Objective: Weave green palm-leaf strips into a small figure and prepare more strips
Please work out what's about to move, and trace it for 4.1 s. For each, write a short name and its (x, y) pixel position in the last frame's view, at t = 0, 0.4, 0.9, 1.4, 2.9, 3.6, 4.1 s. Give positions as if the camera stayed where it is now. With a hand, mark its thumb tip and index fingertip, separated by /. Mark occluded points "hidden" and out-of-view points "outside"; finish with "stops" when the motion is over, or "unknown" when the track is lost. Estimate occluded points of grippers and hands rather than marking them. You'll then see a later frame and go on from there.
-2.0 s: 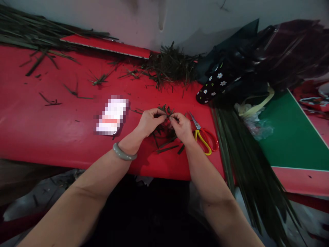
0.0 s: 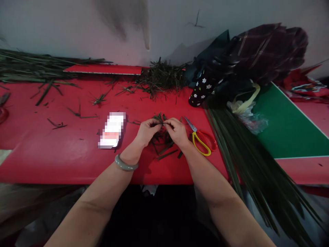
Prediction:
small woven palm-leaf figure: (162, 123) (162, 124) (162, 123) (157, 131) (150, 141) (151, 152) (151, 152)
left hand: (162, 126)/(162, 124) (160, 126)/(161, 124) (161, 126)/(162, 125) (157, 135)/(157, 131) (147, 147)/(151, 142) (149, 157)/(152, 151) (148, 157)/(152, 152)
right hand: (165, 125)/(162, 124) (164, 125)/(162, 125) (164, 125)/(163, 125) (160, 130)/(158, 131) (154, 145)/(152, 139) (155, 154)/(152, 151) (154, 155)/(151, 151)

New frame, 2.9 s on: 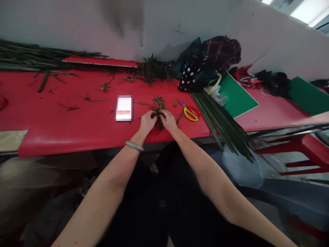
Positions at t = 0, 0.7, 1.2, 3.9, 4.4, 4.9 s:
small woven palm-leaf figure: (157, 113) (160, 120) (160, 121) hidden (159, 121) (154, 116)
left hand: (156, 117)/(158, 114) (159, 124)/(160, 120) (158, 124)/(160, 121) unknown
right hand: (161, 115)/(158, 112) (163, 121)/(160, 120) (162, 122)/(160, 120) unknown

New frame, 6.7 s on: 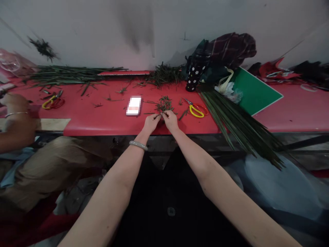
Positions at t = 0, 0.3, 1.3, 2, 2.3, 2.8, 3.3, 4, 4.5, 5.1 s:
small woven palm-leaf figure: (161, 114) (159, 116) (159, 115) (156, 115) (158, 115) (159, 115) (158, 117) (153, 116) (154, 117) (156, 117)
left hand: (160, 116)/(162, 117) (159, 118)/(161, 118) (157, 116)/(158, 116) (154, 115)/(155, 115) (157, 115)/(158, 115) (159, 117)/(159, 116) (159, 119)/(161, 118) (157, 117)/(155, 116) (157, 117)/(155, 116) (160, 117)/(160, 114)
right hand: (162, 113)/(161, 115) (161, 114)/(161, 116) (165, 113)/(163, 115) (161, 116)/(159, 115) (162, 117)/(159, 116) (163, 116)/(161, 115) (160, 117)/(159, 115) (170, 121)/(165, 117) (169, 123)/(167, 122) (172, 115)/(171, 112)

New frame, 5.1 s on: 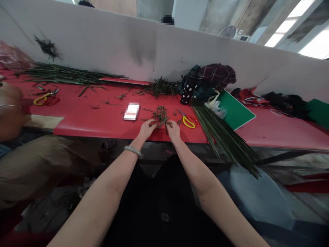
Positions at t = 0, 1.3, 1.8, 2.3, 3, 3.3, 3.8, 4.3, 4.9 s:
short green palm-leaf strip: (166, 126) (157, 125) (156, 128) (158, 129) (158, 131) (158, 133) (159, 134) (159, 131) (159, 126)
left hand: (157, 124)/(157, 120) (153, 124)/(154, 124) (157, 128)/(157, 129) (159, 131)/(158, 132) (158, 129)/(158, 127) (156, 126)/(156, 125) (154, 125)/(154, 123) (158, 127)/(158, 127) (157, 123)/(156, 127)
right hand: (167, 123)/(166, 120) (161, 128)/(160, 128) (158, 131)/(157, 131) (158, 132)/(159, 133) (158, 132)/(157, 132) (157, 132)/(157, 132) (157, 132)/(156, 131) (158, 131)/(157, 129) (159, 131)/(157, 131)

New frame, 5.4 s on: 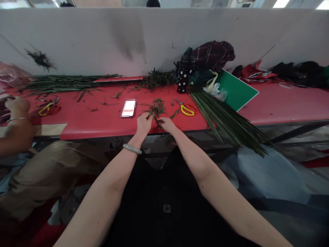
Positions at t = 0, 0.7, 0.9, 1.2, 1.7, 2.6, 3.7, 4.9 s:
small woven palm-leaf figure: (150, 115) (154, 125) (153, 126) (152, 129) (159, 127) (156, 108) (154, 99) (150, 95)
short green palm-leaf strip: (156, 119) (158, 115) (158, 116) (160, 121) (163, 123) (158, 105) (156, 94) (153, 97)
left hand: (153, 115)/(154, 119) (158, 125)/(160, 122) (152, 122)/(156, 121) (155, 121)/(156, 125) (164, 128)/(163, 130) (158, 108)/(158, 109) (156, 99)/(156, 100) (151, 93)/(151, 95)
right hand: (157, 122)/(155, 124) (161, 120)/(159, 117) (161, 121)/(158, 118) (160, 122)/(157, 121) (163, 119)/(160, 118) (161, 111)/(160, 112) (158, 98)/(157, 99) (157, 101)/(155, 101)

